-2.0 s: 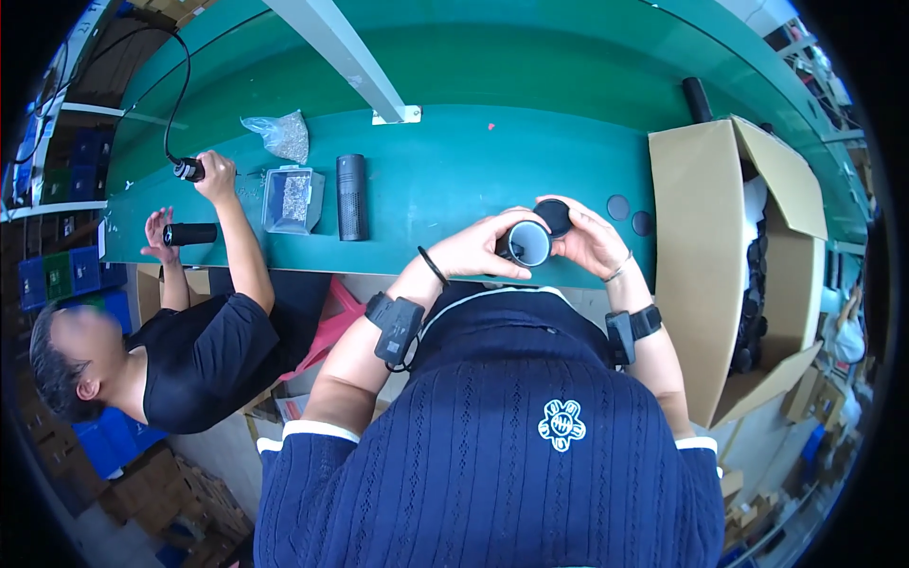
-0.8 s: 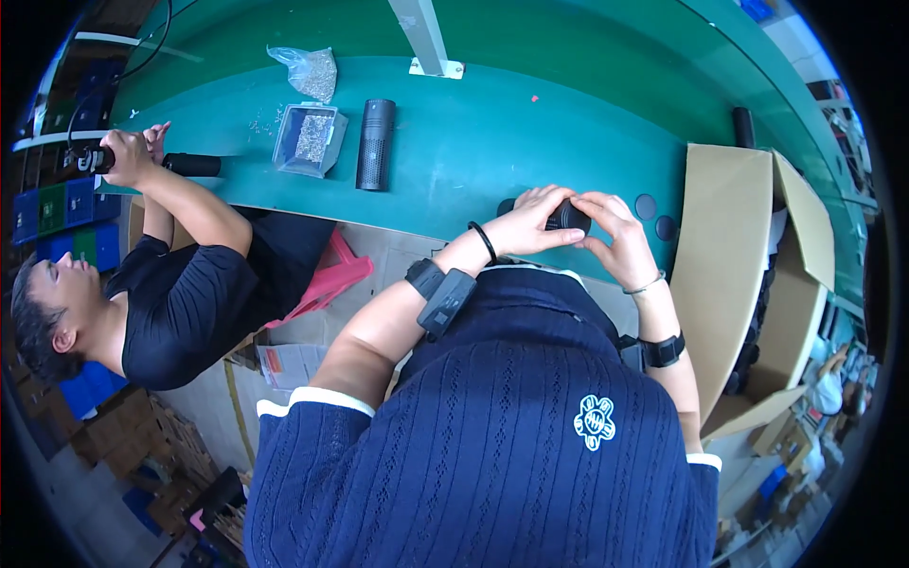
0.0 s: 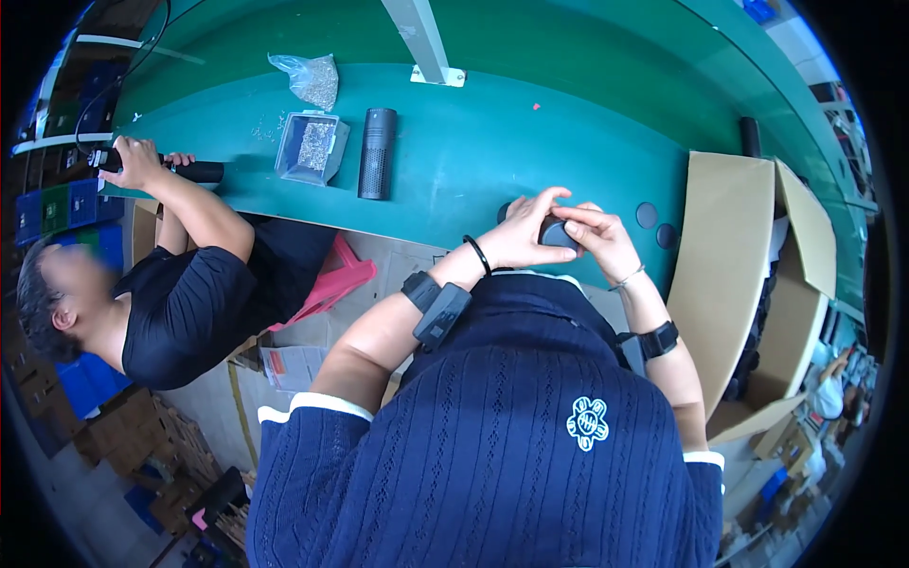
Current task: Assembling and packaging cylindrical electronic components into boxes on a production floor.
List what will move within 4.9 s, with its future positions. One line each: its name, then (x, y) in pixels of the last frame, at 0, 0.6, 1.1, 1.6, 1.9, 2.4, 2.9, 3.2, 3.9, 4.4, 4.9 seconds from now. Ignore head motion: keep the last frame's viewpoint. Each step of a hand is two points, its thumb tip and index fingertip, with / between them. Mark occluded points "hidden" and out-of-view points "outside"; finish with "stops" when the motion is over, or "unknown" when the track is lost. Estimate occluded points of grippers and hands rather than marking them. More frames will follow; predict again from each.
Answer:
black cylindrical housing: (537, 224) (537, 216) (535, 221) (560, 196) (649, 121) (679, 93) (716, 117) stops
round black end cap: (562, 233) (543, 212) (532, 216) hidden hidden hidden hidden hidden hidden hidden hidden
black cylindrical housing: (376, 153) (376, 153) (376, 153) (376, 153) (372, 152) (518, 203) (569, 200) (591, 215) (635, 208) (572, 171) (567, 163)
left hand: (567, 252)/(567, 192) (562, 231)/(548, 179) (548, 232)/(542, 176) (479, 147)/(471, 133) (397, 174)/(357, 153) (506, 245)/(491, 174) (530, 224)/(540, 171) (546, 222)/(564, 175) (553, 144)/(567, 143) (558, 184)/(555, 137) (563, 194)/(547, 130)
right hand: (568, 227)/(557, 210) (559, 208)/(546, 196) (548, 208)/(532, 196) (570, 246)/(576, 192) (642, 146)/(659, 134) (673, 122)/(692, 100) (558, 243)/(565, 175) (573, 253)/(593, 197) (630, 278)/(653, 231) (741, 279)/(750, 275) (760, 268)/(763, 269)

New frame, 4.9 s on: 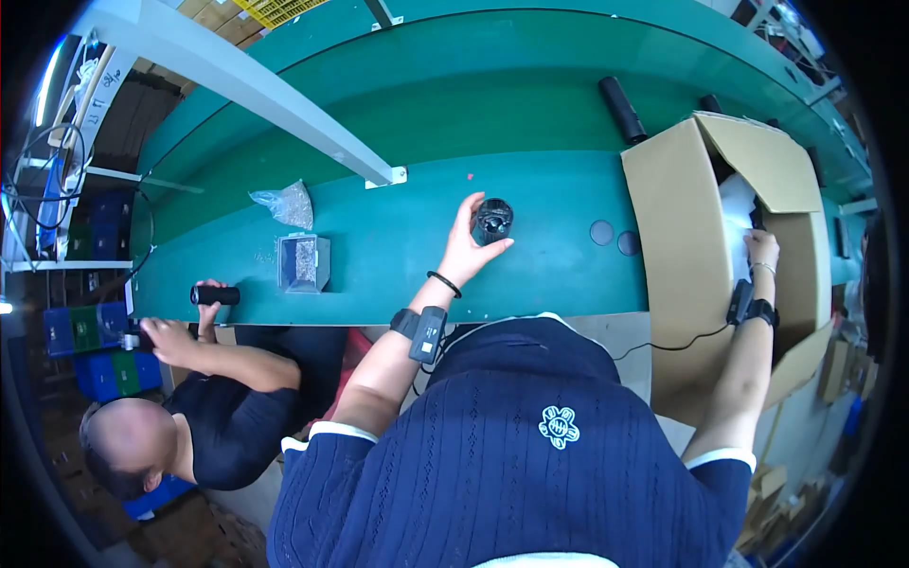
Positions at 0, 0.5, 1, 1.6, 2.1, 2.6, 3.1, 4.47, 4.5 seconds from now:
black cylindrical housing: (491, 222) (483, 233) (483, 233) (483, 233) (483, 233) (499, 257) (500, 258) (504, 284) (505, 284)
white liner sheet: hidden (742, 230) (528, 255) (531, 290) (561, 269) (546, 216) (516, 243) (517, 282) (518, 282)
left hand: (512, 247)/(483, 196) (511, 227)/(526, 235) (519, 254)/(523, 234) (494, 291)/(522, 271) (502, 282)/(480, 235) (535, 261)/(524, 219) (531, 272)/(522, 226) (517, 307)/(510, 295) (517, 308)/(510, 296)
right hand: (749, 235)/(752, 234) (753, 238)/(754, 225) (567, 277)/(560, 264) (545, 271)/(539, 257) (584, 252)/(581, 248) (567, 201)/(561, 193) (532, 230)/(522, 226) (532, 305)/(523, 292) (532, 306)/(523, 293)

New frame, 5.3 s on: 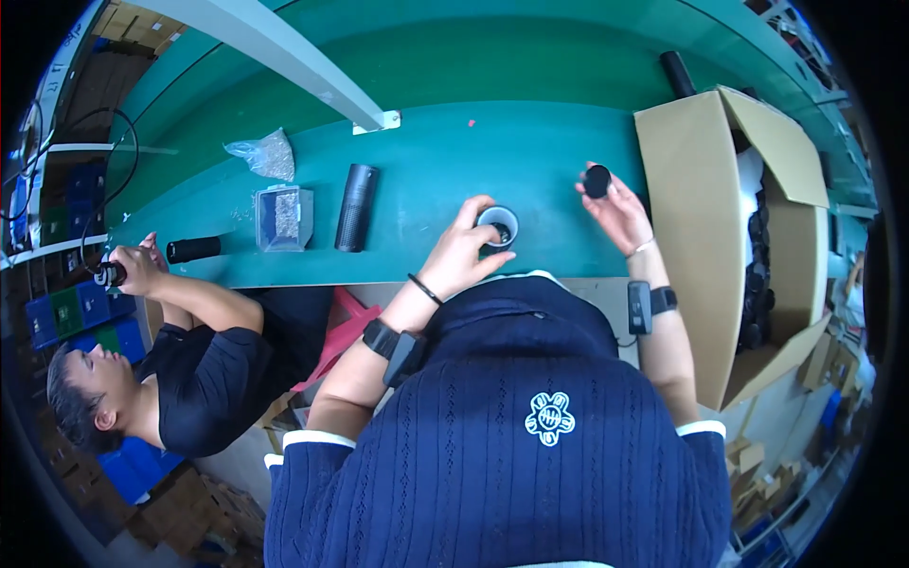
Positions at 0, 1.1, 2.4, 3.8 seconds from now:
black cylindrical housing: (496, 231) (518, 236) (499, 225) (496, 225)
white liner sheet: (498, 224) (527, 228) hidden hidden
round black end cap: (596, 180) (545, 197) (532, 218) (524, 220)
left hand: (508, 258)/(495, 246) (536, 260)/(541, 210) (540, 238)/(530, 196) (535, 236)/(530, 203)
right hand: (610, 191)/(595, 165) (559, 184)/(554, 172) (543, 240)/(527, 205) (531, 245)/(520, 210)

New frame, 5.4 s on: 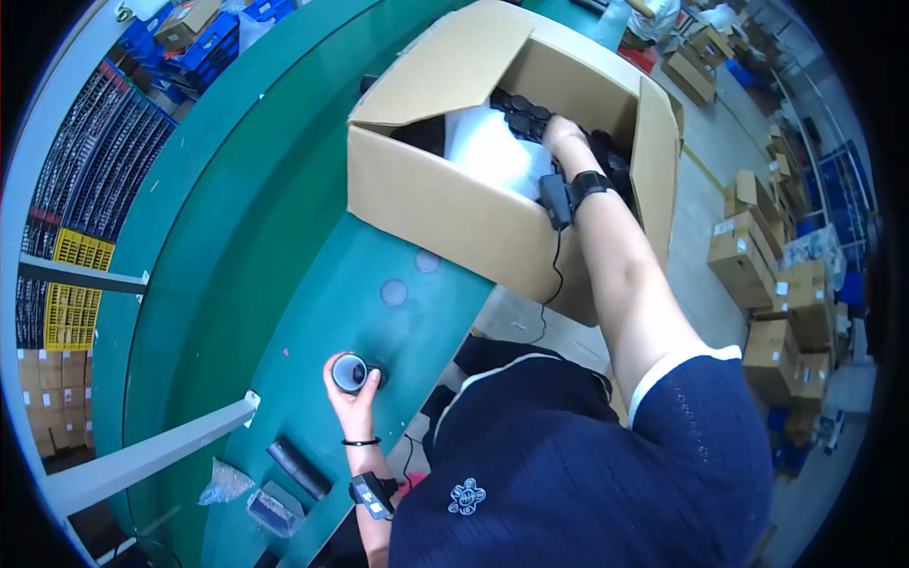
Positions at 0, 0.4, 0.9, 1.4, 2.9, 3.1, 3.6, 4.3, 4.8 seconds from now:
black cylindrical housing: (359, 375) (364, 375) (366, 381) (363, 369) (338, 387) (342, 390) (352, 396) (352, 384) (353, 384)
white liner sheet: (349, 372) (351, 381) (349, 388) (347, 370) (334, 382) (339, 383) (349, 387) hidden hidden
round black end cap: hidden hidden hidden hidden (378, 275) (355, 309) (347, 359) (349, 367) (356, 361)
left hand: (378, 372)/(344, 355) (377, 375)/(342, 364) (377, 379)/(340, 373) (374, 366)/(338, 356) (360, 384)/(325, 369) (368, 391)/(333, 365) (373, 402)/(346, 366) (382, 373)/(342, 350) (372, 367)/(346, 347)
right hand: (551, 136)/(554, 133) (502, 111)/(501, 103) (419, 110)/(418, 103) (432, 105)/(430, 104) (388, 272)/(371, 267) (354, 291)/(340, 303) (343, 346)/(331, 354) (374, 369)/(334, 361) (377, 369)/(339, 364)

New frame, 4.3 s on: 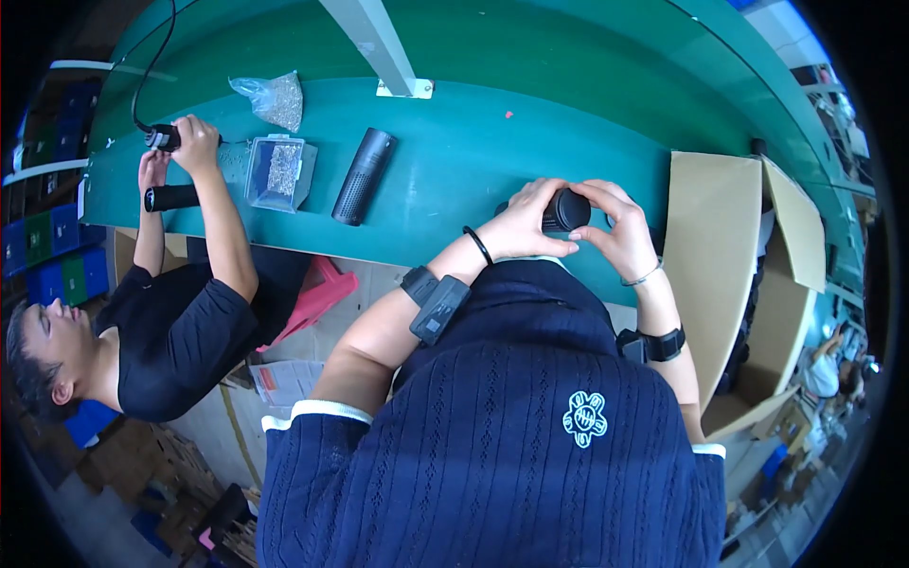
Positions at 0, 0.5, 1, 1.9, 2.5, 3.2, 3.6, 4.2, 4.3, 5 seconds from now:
black cylindrical housing: (544, 214) (541, 214) (541, 212) (525, 222) (532, 217) (519, 206) (532, 203) (537, 208) stops
round black end cap: (572, 209) (574, 211) (573, 209) (515, 219) (518, 202) (503, 195) (539, 197) stops
left hand: (576, 247)/(569, 187) (578, 233)/(570, 190) (577, 226)/(570, 191) (545, 239)/(537, 174) (541, 221)/(535, 162) (526, 221)/(518, 157) (541, 234)/(546, 175) (552, 219)/(542, 163) (552, 222)/(541, 166) (556, 233)/(547, 180)
right hand: (579, 237)/(575, 190) (578, 239)/(575, 197) (572, 238)/(573, 194) (525, 218)/(515, 198) (524, 189)/(514, 181) (528, 184)/(518, 181) (564, 190)/(549, 180) (554, 184)/(552, 190) (553, 182)/(553, 189) (531, 240)/(544, 179)

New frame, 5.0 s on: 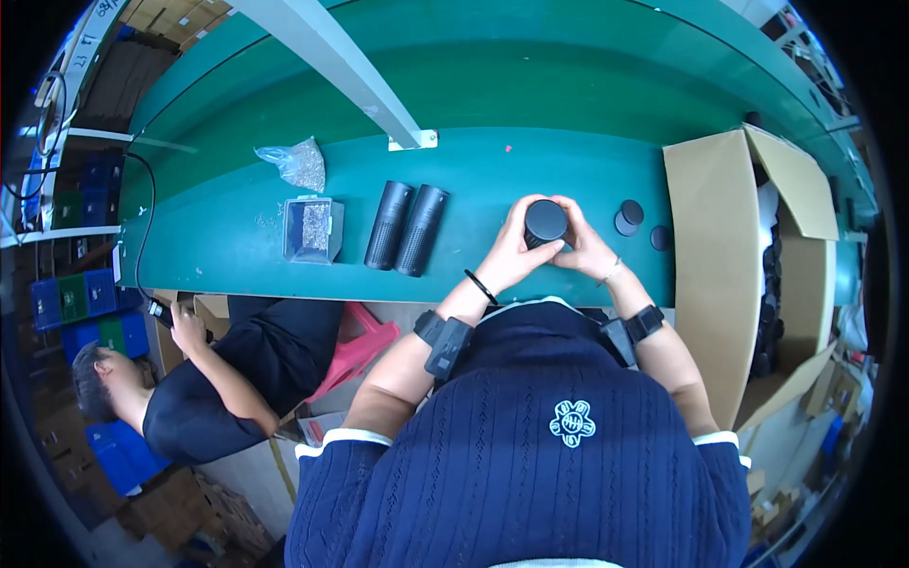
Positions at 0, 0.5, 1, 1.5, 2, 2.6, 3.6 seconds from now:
black cylindrical housing: (545, 231) (531, 204) (644, 101) (679, 111) stops
round black end cap: (545, 219) (515, 180) hidden hidden hidden hidden hidden
black cylindrical housing: (420, 230) (420, 230) (436, 223) (525, 201) (545, 241) (548, 237) (519, 249)
left hand: (563, 247)/(547, 201) (513, 211)/(494, 183) (430, 267)/(407, 232) (531, 221)/(507, 179) (507, 197)/(512, 185) (552, 248)/(537, 199) (546, 259)/(532, 211)
right hand: (545, 260)/(546, 202) (548, 242)/(547, 194) (636, 116)/(650, 101) (763, 257)/(765, 267) (757, 251)/(759, 248) (762, 244)/(762, 236) (763, 237)/(761, 238)

